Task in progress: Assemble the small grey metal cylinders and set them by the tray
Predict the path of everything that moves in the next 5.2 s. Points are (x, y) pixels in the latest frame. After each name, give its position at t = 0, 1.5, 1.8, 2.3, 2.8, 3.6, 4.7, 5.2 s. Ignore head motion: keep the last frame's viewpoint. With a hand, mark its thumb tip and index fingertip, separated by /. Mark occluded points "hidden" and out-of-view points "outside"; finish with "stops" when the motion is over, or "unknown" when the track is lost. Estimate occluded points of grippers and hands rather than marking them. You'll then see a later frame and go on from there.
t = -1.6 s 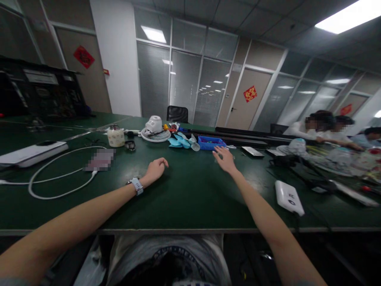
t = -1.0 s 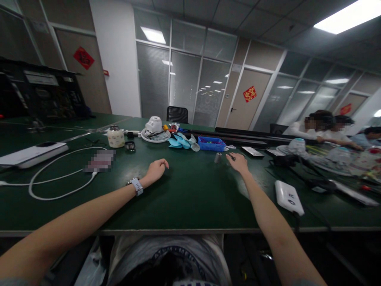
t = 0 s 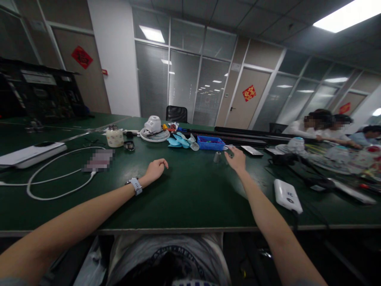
small grey metal cylinder: (217, 157) (184, 170) (184, 172) (181, 167) (182, 168) (222, 156) stops
left hand: (162, 166)/(167, 168) (179, 171)/(185, 165) (182, 173)/(188, 164) (174, 169)/(177, 160) (167, 166)/(172, 163) (165, 163)/(171, 165) stops
right hand: (225, 153)/(227, 147) (180, 184)/(177, 176) (178, 185)/(177, 178) (178, 185)/(173, 174) (178, 184)/(173, 174) (211, 159)/(215, 157) (173, 167)/(175, 166) (187, 155)/(188, 154)

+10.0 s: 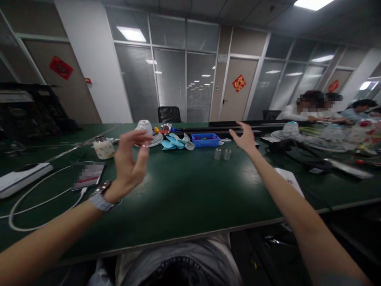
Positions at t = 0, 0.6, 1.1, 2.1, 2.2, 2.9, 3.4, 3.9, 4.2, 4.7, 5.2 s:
small grey metal cylinder: (227, 155) (228, 155) (184, 170) (174, 174) (174, 175) (223, 159) (231, 155) stops
right hand: (233, 130)/(239, 122) (225, 156)/(227, 151) (182, 175)/(182, 164) (172, 182)/(174, 171) (172, 183)/(174, 172) (223, 165)/(221, 159) (230, 150)/(238, 140) (164, 182)/(165, 180) (207, 154)/(207, 153) (234, 148)/(235, 148) (232, 148)/(234, 149)

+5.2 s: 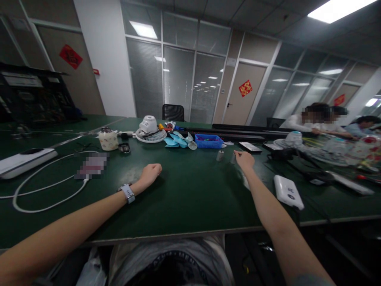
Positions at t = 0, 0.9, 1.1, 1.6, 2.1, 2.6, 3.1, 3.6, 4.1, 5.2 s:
small grey metal cylinder: (220, 156) (206, 159) (184, 168) (176, 172) (183, 172) (199, 162) (207, 159) (216, 156) (216, 156) (220, 155)
left hand: (159, 167)/(158, 175) (162, 167)/(162, 175) (170, 167)/(174, 164) (179, 165)/(177, 163) (171, 177)/(172, 169) (168, 167)/(169, 164) (159, 159)/(159, 158) (159, 159)/(158, 159) stops
right hand: (235, 151)/(236, 153) (202, 161)/(208, 160) (182, 173)/(187, 169) (173, 180)/(177, 172) (179, 178)/(183, 171) (196, 167)/(197, 158) (207, 156)/(209, 147) (170, 180)/(167, 177) (214, 148)/(213, 148) (215, 155)/(221, 147)

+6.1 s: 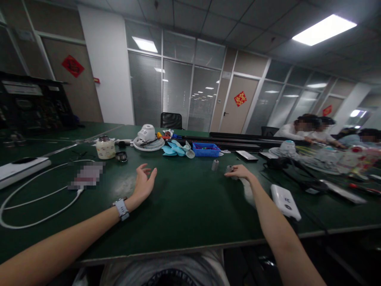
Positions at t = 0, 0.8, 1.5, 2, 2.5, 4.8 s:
small grey metal cylinder: (229, 170) (179, 184) (177, 183) (214, 179) (225, 167) (226, 167)
left hand: (155, 169)/(146, 164) (175, 178)/(173, 177) (169, 188)/(169, 187) (168, 188)/(169, 185) (168, 188)/(169, 185) (142, 157)/(141, 153)
right hand: (225, 174)/(228, 173) (170, 193)/(171, 183) (173, 192)/(175, 183) (217, 186)/(210, 179) (221, 173)/(222, 168) (160, 195)/(157, 187)

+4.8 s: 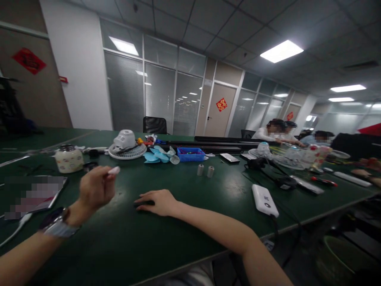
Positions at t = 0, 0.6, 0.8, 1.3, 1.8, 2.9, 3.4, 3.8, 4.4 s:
small grey metal cylinder: (200, 170) (200, 170) (200, 170) (200, 170) (200, 170) (197, 172) (165, 189) stops
small pink and white piece: (114, 171) hidden hidden hidden hidden (99, 183) stops
left hand: (115, 168)/(114, 163) (113, 180)/(107, 184) (105, 182)/(98, 189) unknown
right hand: (137, 211)/(134, 201) (143, 205)/(142, 201) (171, 180)/(169, 179) (211, 165)/(211, 166) (208, 175)/(210, 167) (190, 173)/(195, 175) (157, 197)/(165, 191) (158, 196)/(166, 190) (161, 197)/(168, 189)

